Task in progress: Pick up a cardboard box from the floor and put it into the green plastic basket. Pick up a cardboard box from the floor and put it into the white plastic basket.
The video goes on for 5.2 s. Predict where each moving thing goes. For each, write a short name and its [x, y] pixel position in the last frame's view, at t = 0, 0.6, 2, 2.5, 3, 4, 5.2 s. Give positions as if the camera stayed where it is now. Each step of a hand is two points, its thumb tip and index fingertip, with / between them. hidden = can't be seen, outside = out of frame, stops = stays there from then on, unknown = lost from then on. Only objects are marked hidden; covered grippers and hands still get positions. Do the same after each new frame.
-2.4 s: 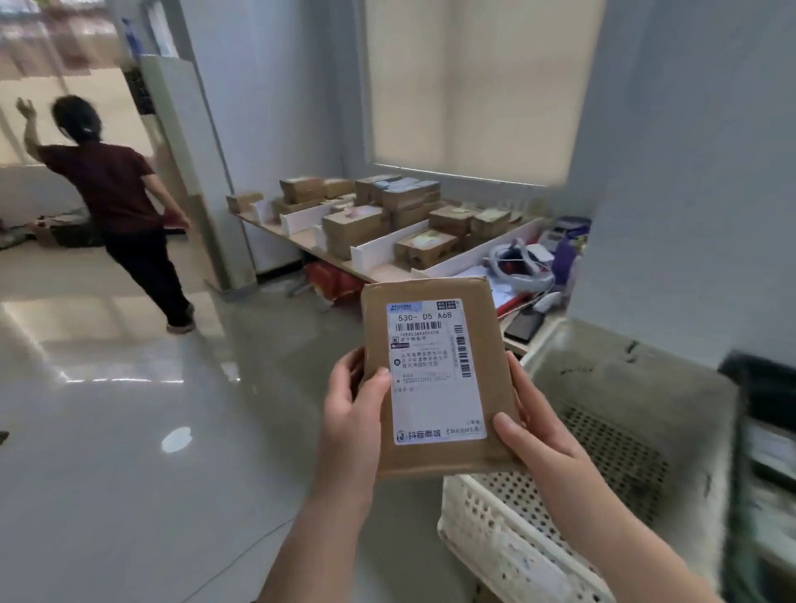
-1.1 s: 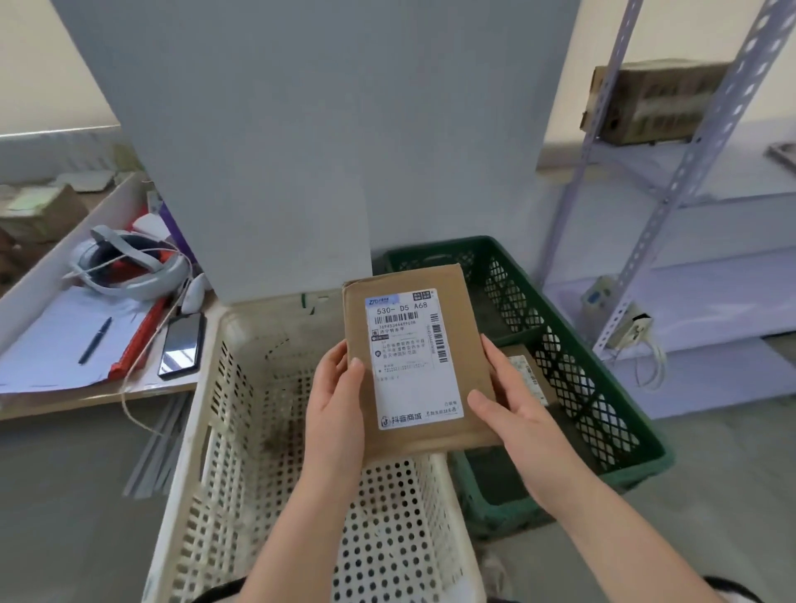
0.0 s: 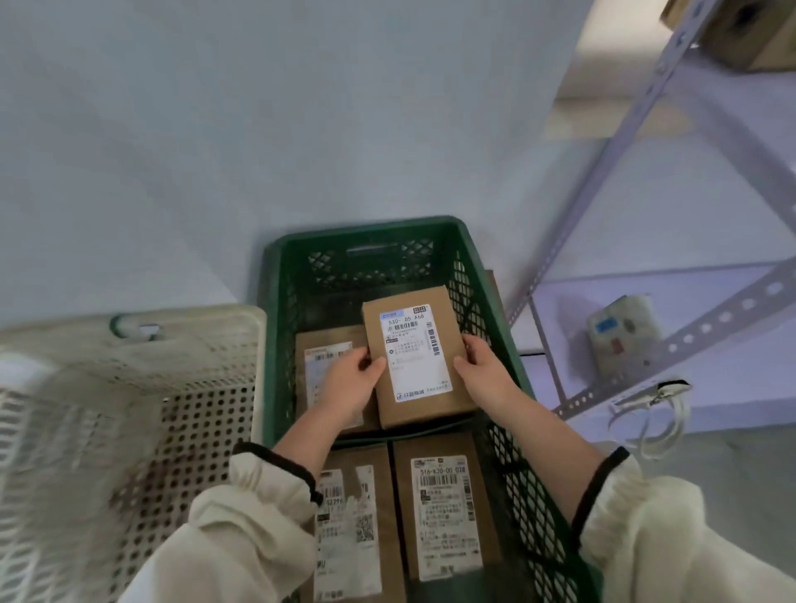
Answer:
cardboard box with blue-marked white label: [419, 356] [421, 364] [405, 344] stops
left hand: [383, 357]/[381, 349] [386, 369]/[374, 357] outside unknown
right hand: [455, 354]/[455, 333] [453, 364]/[456, 348] outside unknown

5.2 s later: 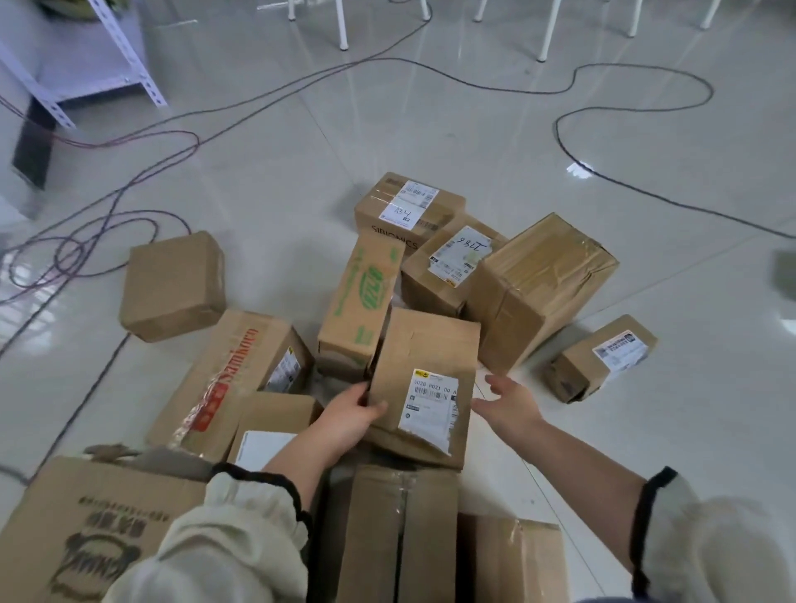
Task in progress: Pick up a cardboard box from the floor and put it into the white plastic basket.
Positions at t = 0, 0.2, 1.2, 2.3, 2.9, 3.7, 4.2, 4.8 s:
cardboard box with torn yellow-marked label: [423, 385] [423, 386] [411, 278] hidden hidden hidden hidden hidden
left hand: [388, 399]/[383, 380] [388, 406]/[382, 380] [340, 335]/[353, 286] unknown
right hand: [472, 395]/[482, 375] [465, 409]/[453, 393] [504, 317]/[465, 270] unknown

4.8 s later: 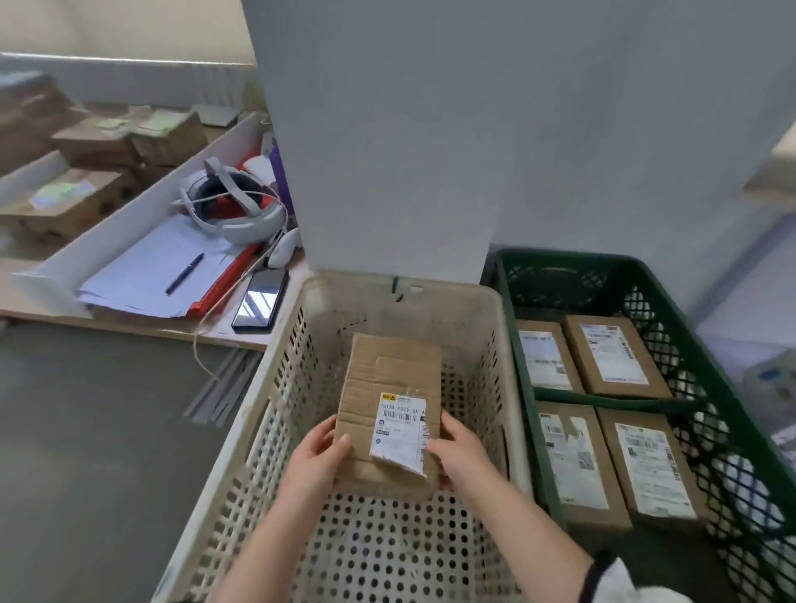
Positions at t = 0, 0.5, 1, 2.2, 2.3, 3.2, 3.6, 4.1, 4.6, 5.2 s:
cardboard box with torn yellow-marked label: [389, 414] [359, 413] [351, 401] [337, 380] [337, 380] [337, 380] hidden hidden hidden hidden
left hand: [350, 436]/[342, 412] [338, 431]/[322, 423] [330, 432]/[329, 443] [347, 409]/[321, 399] [342, 432]/[313, 386] outside unknown
right hand: [426, 445]/[415, 409] [383, 429]/[378, 410] [375, 418]/[376, 400] [363, 422]/[372, 379] [373, 439]/[379, 378] outside unknown

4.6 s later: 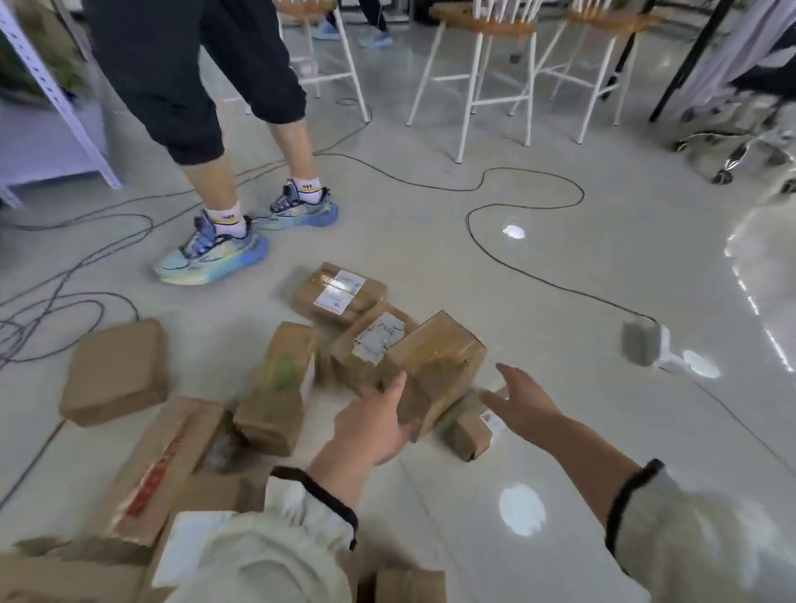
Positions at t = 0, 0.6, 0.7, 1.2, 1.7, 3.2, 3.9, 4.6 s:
taped cardboard box with intact yellow-marked label: [434, 370] [422, 399] [417, 432] [407, 453] [404, 456] [434, 377] hidden hidden
left hand: [421, 415]/[403, 366] [402, 416]/[381, 406] [392, 458]/[366, 413] [392, 511]/[385, 482] [368, 478]/[349, 490] [377, 392]/[362, 354] unknown
right hand: [480, 390]/[496, 361] [444, 418]/[463, 391] [441, 465]/[463, 435] [438, 511]/[444, 496] [456, 435]/[463, 425] [478, 416]/[485, 388] unknown

